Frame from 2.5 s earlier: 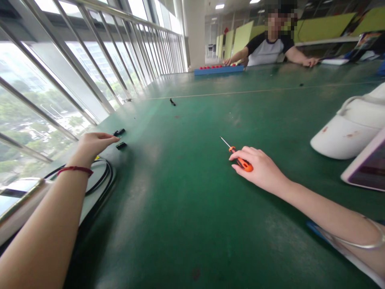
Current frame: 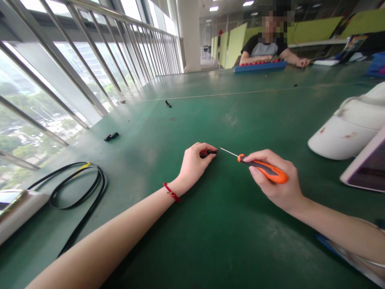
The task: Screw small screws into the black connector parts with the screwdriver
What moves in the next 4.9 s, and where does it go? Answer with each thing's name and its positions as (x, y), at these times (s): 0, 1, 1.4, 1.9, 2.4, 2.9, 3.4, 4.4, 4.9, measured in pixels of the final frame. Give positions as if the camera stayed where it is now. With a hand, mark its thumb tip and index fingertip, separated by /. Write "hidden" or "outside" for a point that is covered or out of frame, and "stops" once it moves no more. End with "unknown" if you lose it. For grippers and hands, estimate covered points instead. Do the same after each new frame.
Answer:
right hand: (249, 168)/(247, 165) (253, 168)/(250, 170) (251, 169)/(248, 169) (251, 165)/(253, 162) (253, 166)/(259, 156) (251, 169)/(258, 152) (248, 169)/(251, 162) (253, 170)/(258, 152) (253, 171)/(257, 150)

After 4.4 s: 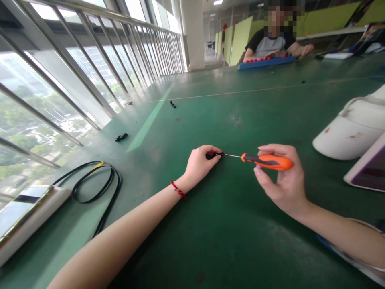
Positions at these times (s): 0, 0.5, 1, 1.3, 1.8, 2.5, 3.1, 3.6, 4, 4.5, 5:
orange and black screwdriver: (259, 161) (259, 164) (258, 163) (257, 165) (257, 162) (247, 126) (239, 124) (239, 122) (240, 125) stops
right hand: (254, 169)/(259, 153) (255, 170)/(259, 151) (251, 168)/(251, 157) (253, 167)/(255, 153) (251, 162)/(252, 154) (245, 122)/(251, 115) (235, 115)/(238, 123) (237, 115)/(237, 118) (240, 117)/(239, 117) (238, 121)/(241, 115) (238, 116)/(239, 119)

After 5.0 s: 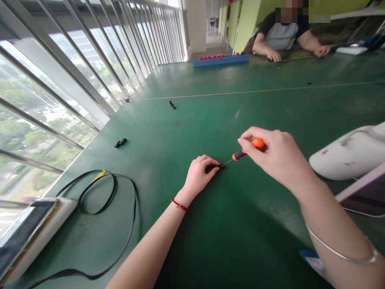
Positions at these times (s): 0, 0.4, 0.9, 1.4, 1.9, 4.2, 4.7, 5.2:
right hand: (241, 144)/(242, 145) (241, 147)/(241, 140) (238, 146)/(240, 146) (241, 147)/(238, 137) (240, 145)/(240, 146) unknown

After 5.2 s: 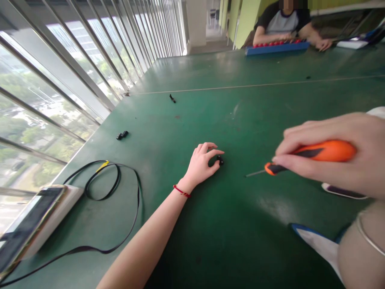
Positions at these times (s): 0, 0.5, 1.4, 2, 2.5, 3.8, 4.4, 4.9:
orange and black screwdriver: hidden (246, 142) (243, 143) (238, 140) (241, 141) (234, 138) stops

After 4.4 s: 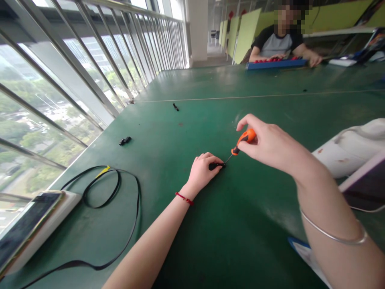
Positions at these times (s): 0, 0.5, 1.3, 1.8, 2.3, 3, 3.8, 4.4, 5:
orange and black screwdriver: (239, 146) (240, 148) (234, 145) (237, 147) (246, 143) (242, 168) stops
right hand: (238, 142)/(239, 135) (237, 142)/(238, 142) (230, 149)/(231, 144) (236, 149)/(236, 146) (229, 147)/(225, 147) (229, 168)/(229, 169) stops

